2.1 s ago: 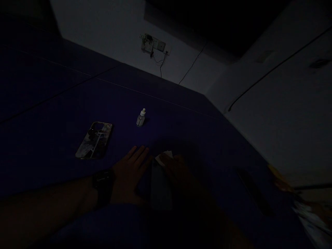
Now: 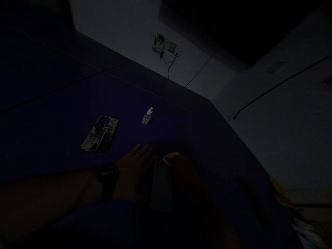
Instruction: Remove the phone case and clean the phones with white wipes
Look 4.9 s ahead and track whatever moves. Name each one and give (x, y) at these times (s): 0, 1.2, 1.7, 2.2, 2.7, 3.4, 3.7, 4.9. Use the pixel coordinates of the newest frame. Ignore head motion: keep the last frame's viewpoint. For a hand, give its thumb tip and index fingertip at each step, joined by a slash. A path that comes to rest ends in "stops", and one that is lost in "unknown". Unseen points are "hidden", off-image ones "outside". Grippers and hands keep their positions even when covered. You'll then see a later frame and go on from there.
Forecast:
white wipe: (171, 158) (165, 164) (168, 166) (169, 166) (170, 170) (169, 166) (173, 170) (176, 177)
right hand: (176, 169)/(166, 160) (174, 172)/(166, 167) (174, 171)/(166, 168) (172, 165)/(168, 166) (170, 168)/(168, 171) (169, 168)/(167, 169) (169, 170)/(168, 170) (169, 177)/(172, 177)

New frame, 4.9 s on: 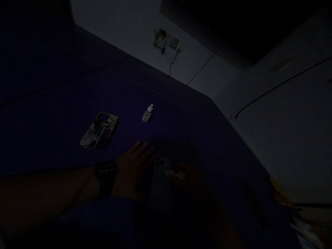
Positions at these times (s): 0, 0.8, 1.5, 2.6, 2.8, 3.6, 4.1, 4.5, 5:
white wipe: (175, 175) (167, 175) (175, 177) (163, 210) (165, 175) (166, 170) (163, 205) (164, 163) (162, 202)
left hand: (150, 201)/(157, 157) (150, 201)/(157, 157) (149, 202)/(157, 158) (148, 224)/(165, 156) (147, 225)/(165, 157) (149, 221)/(164, 158) stops
right hand: (169, 175)/(172, 175) (162, 173)/(166, 174) (167, 176)/(172, 178) (158, 211)/(164, 209) (162, 176)/(165, 175) (163, 171)/(167, 171) (160, 201)/(167, 201) (163, 165)/(166, 165) (156, 202)/(165, 201)

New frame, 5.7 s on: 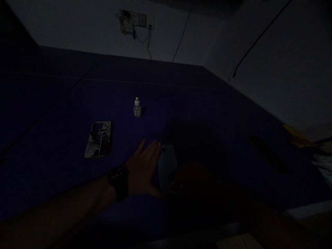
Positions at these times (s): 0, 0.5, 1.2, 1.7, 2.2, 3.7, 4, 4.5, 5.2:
white wipe: (173, 187) (170, 170) (167, 157) (164, 158) (173, 189) (167, 170) (168, 175) (172, 187) (177, 179)
right hand: (170, 187)/(179, 186) (166, 170)/(172, 170) (161, 159)/(165, 156) (159, 157)/(165, 155) (169, 188)/(176, 185) (162, 178)/(170, 173) (164, 175)/(172, 172) (169, 189)/(176, 184) (172, 181)/(179, 177)

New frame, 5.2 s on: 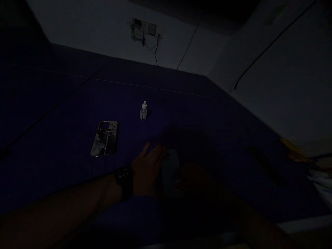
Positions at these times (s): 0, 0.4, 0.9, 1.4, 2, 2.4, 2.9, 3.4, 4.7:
white wipe: (178, 184) (178, 175) (178, 161) (179, 167) (181, 186) (174, 153) (177, 190) (166, 170) (181, 175)
right hand: (173, 185)/(180, 182) (173, 176)/(181, 174) (174, 159)/(180, 160) (174, 164)/(181, 166) (175, 185)/(182, 183) (171, 150)/(177, 152) (171, 188)/(178, 184) (161, 169)/(168, 166) (176, 174)/(185, 173)

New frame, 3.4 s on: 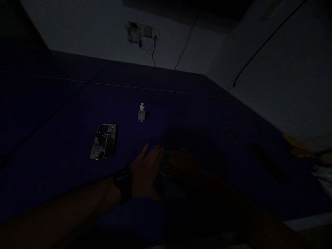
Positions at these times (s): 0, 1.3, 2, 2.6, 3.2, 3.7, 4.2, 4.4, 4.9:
white wipe: (165, 171) (181, 176) (185, 190) (189, 191) (166, 165) (176, 196) (172, 180) (168, 161) (174, 153)
right hand: (161, 170)/(168, 167) (176, 175)/(185, 173) (179, 187)/(186, 185) (184, 188)/(192, 187) (161, 165)/(168, 162) (171, 196)/(177, 191) (166, 180)/(174, 177) (162, 161)/(169, 159) (173, 150)/(179, 151)

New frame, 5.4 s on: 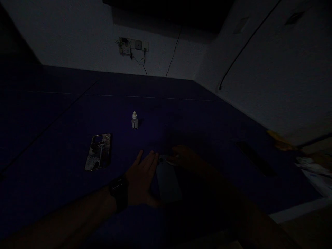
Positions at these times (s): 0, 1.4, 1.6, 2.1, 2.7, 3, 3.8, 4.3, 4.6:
white wipe: (171, 160) (199, 154) stops
blue-grey smartphone: (168, 179) (168, 179) (168, 179) (167, 177) (166, 176) (165, 177) (165, 193) (162, 205) (164, 207)
black and white patterned phone case: (99, 151) (129, 167) (168, 196) (167, 183) (167, 179) (166, 180) (167, 203) (165, 218) (167, 221)
left hand: (164, 206)/(161, 156) (135, 181)/(124, 156) (181, 222)/(160, 177) (164, 181)/(163, 178) (168, 167)/(169, 168) (168, 168)/(166, 168) (153, 203)/(152, 185) (156, 222)/(153, 200) (153, 216)/(153, 205)
right hand: (167, 158)/(173, 159) (183, 182)/(177, 176) (178, 199)/(171, 181) (172, 170)/(165, 164) (165, 169)/(164, 169) (164, 171)/(165, 168) (169, 198)/(166, 180) (178, 197)/(167, 186) (178, 200)/(167, 191)

